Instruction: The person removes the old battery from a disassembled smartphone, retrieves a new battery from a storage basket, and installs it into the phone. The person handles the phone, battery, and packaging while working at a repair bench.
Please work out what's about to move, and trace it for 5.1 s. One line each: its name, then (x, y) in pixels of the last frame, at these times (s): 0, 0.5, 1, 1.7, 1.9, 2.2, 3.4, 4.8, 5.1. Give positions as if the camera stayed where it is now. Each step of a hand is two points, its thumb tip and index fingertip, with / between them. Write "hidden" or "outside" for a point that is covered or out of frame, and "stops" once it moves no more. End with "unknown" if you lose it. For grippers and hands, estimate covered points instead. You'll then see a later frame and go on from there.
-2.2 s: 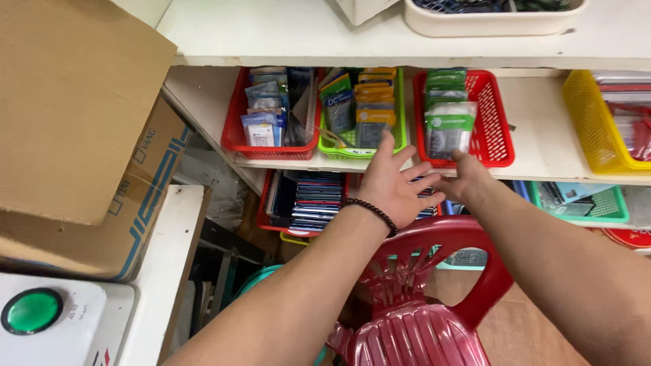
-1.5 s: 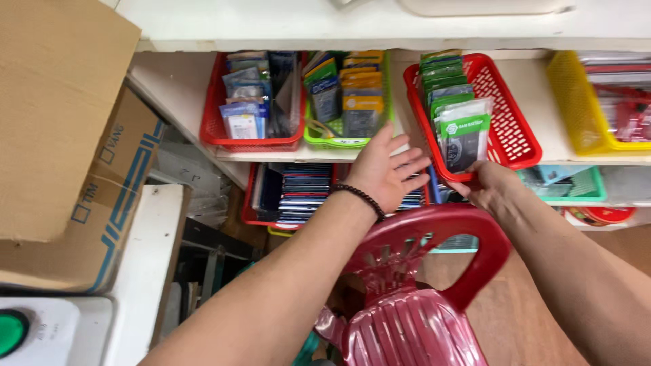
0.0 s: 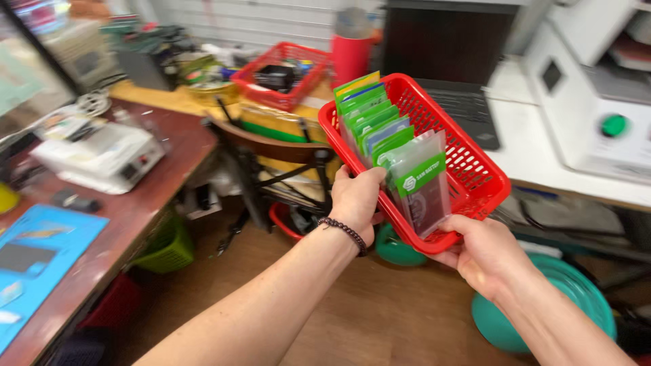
red plastic basket of battery packets: (413, 161) (223, 125) (37, 176) outside outside outside outside stops
green-topped clear packet with dark contents: (419, 185) (229, 139) (50, 176) outside outside outside outside outside outside
left hand: (384, 172)/(368, 162) (203, 149)/(193, 144) (30, 214)/(17, 212) outside outside outside outside outside outside
right hand: (444, 222)/(434, 210) (267, 158)/(260, 158) (102, 176)/(104, 182) outside outside outside outside outside outside

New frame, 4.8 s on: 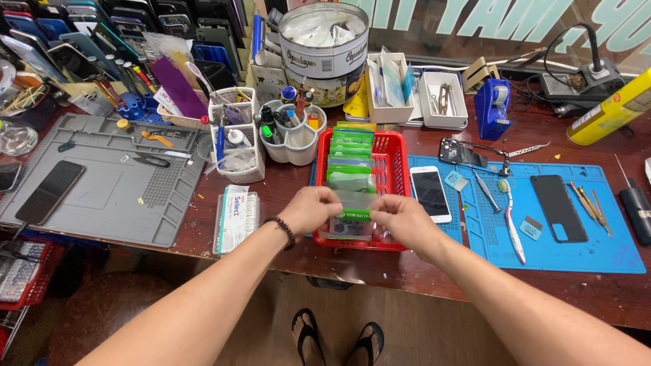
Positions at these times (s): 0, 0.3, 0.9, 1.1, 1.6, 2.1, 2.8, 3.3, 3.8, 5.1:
green-topped clear packet with dark contents: (353, 213) (349, 231) (359, 236) stops
left hand: (341, 209)/(338, 211) (333, 206)/(333, 215) (342, 220)/(319, 185) (328, 202)/(333, 208) (332, 212)/(333, 193) (341, 217)/(330, 192) (351, 225)/(332, 186) (345, 219)/(339, 217) (352, 227)/(337, 195) (355, 232)/(335, 191)
right hand: (376, 218)/(369, 216) (373, 206)/(372, 198) (369, 214)/(363, 214) (389, 209)/(381, 198) (377, 207)/(379, 197) (381, 201)/(376, 194) (378, 204)/(372, 198) (376, 195)/(376, 189) (372, 193)/(364, 197) (375, 175)/(368, 178)

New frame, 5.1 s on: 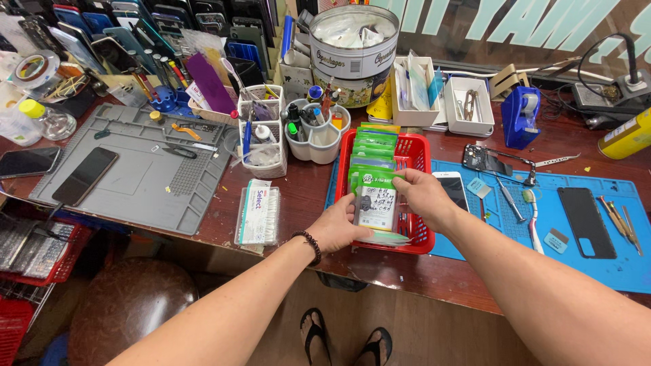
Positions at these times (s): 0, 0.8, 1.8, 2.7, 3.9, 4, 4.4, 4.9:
green-topped battery packet with handwriting: hidden hidden (371, 202) (396, 187) (437, 210) (432, 212) stops
left hand: (371, 235)/(353, 192) (360, 210)/(353, 182) (370, 223)/(349, 177) (378, 250)/(371, 229) (354, 192)/(360, 185) (352, 194)/(358, 187) (366, 192)/(355, 189) (364, 186)/(356, 187)
right hand: (394, 179)/(387, 182) (389, 196)/(394, 190) (392, 197)/(389, 195) (408, 182)/(407, 182) (455, 207)/(454, 205) (447, 205)/(446, 204) (440, 208)/(436, 205) (440, 207)/(435, 207)

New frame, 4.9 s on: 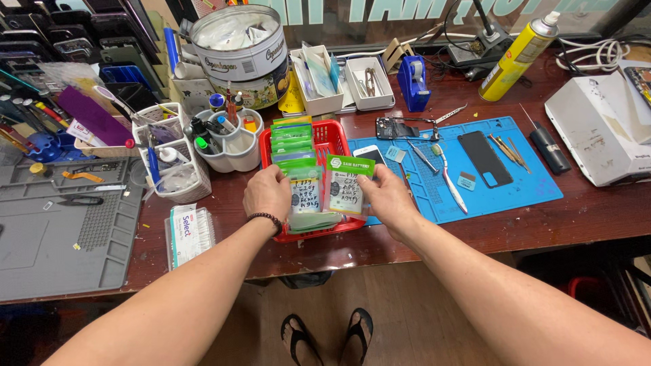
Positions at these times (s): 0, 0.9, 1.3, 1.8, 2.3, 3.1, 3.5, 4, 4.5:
green-topped battery packet with handwriting: (348, 185) (353, 169) (355, 155) hidden hidden (306, 189) stops
new yellow-edged phone battery: hidden (300, 184) (300, 191) (297, 169) (362, 145) (511, 138) (485, 132) (450, 145) (396, 137)
clear zip bag with handwriting: hidden (300, 182) (300, 191) (298, 173) (362, 146) (525, 153) (500, 148) (468, 169) (402, 158)
left hand: (288, 178)/(282, 181) (282, 182)/(284, 185) (281, 182)/(284, 186) (271, 165)/(275, 166) (329, 131)/(342, 133) (520, 131)/(506, 117) (481, 110)/(482, 110) (451, 125)/(452, 126) (275, 153)/(269, 148)
right hand: (359, 177)/(356, 178) (368, 162)/(364, 161) (367, 157)/(367, 152) (328, 158)/(324, 167) (385, 153)/(386, 167) (544, 152)/(529, 160) (516, 145)/(502, 150) (469, 155)/(457, 148) (405, 139)/(396, 139)

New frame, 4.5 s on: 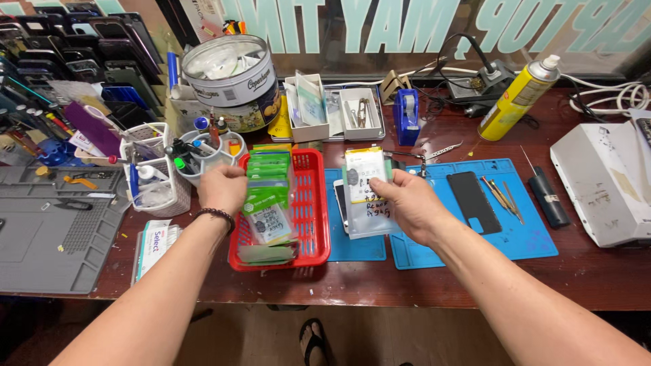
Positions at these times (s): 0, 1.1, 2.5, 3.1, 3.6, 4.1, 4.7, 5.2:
new yellow-edged phone battery: (366, 177) (353, 185) (424, 163) (422, 136) (460, 134) (616, 134) (622, 136) (620, 139)
clear zip bag with handwriting: (368, 200) (356, 210) (516, 231) (449, 130) (433, 126) stops
blue protective film: hidden hidden hidden (443, 124) (487, 120) outside outside outside
left hand: (249, 179)/(246, 174) (263, 209)/(259, 204) (416, 156)/(420, 152) (417, 119)/(438, 118) (450, 104)/(484, 111) (606, 98)/(647, 112) (610, 104)/(636, 121) (607, 110)/(637, 124)
right hand: (373, 180)/(367, 179) (358, 189)/(355, 189) (535, 222)/(526, 219) (460, 121)/(456, 126) (488, 111)/(471, 119) outside/(630, 106) outside outside

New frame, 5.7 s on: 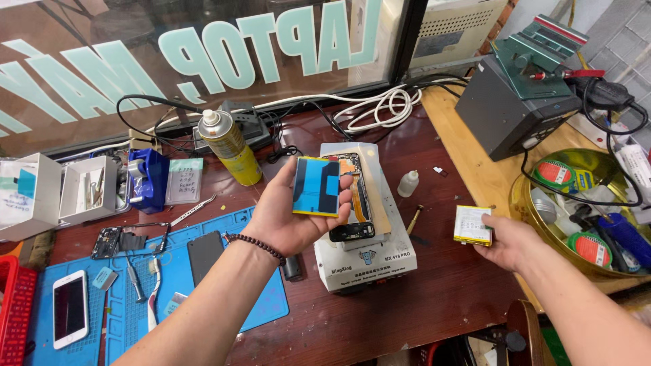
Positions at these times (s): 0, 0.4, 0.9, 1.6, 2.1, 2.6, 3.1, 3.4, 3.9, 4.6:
new yellow-edged phone battery: (316, 187) (344, 179) (315, 171) (310, 122) (290, 140) (275, 151) (313, 142) (333, 136) (349, 169) (352, 184)
blue protective film: (316, 187) (346, 178) (308, 171) (296, 122) (292, 143) (435, 170) (441, 234) stops
left hand: (293, 157)/(336, 162) (325, 146)/(368, 158) (296, 144)/(336, 153) (290, 93)/(322, 108) (272, 119)/(290, 125) (253, 134)/(277, 141) (310, 128)/(308, 133) (338, 122)/(338, 121) (320, 176)/(323, 168) (317, 197)/(321, 183)
right hand: (482, 214)/(477, 217) (442, 159)/(439, 154) (337, 147)/(337, 140) (338, 104)/(340, 98) (329, 144)/(331, 143) (463, 174)/(464, 172) (391, 156)/(384, 153) (343, 137)/(337, 103) (365, 167)/(360, 144) (364, 169)/(364, 172)

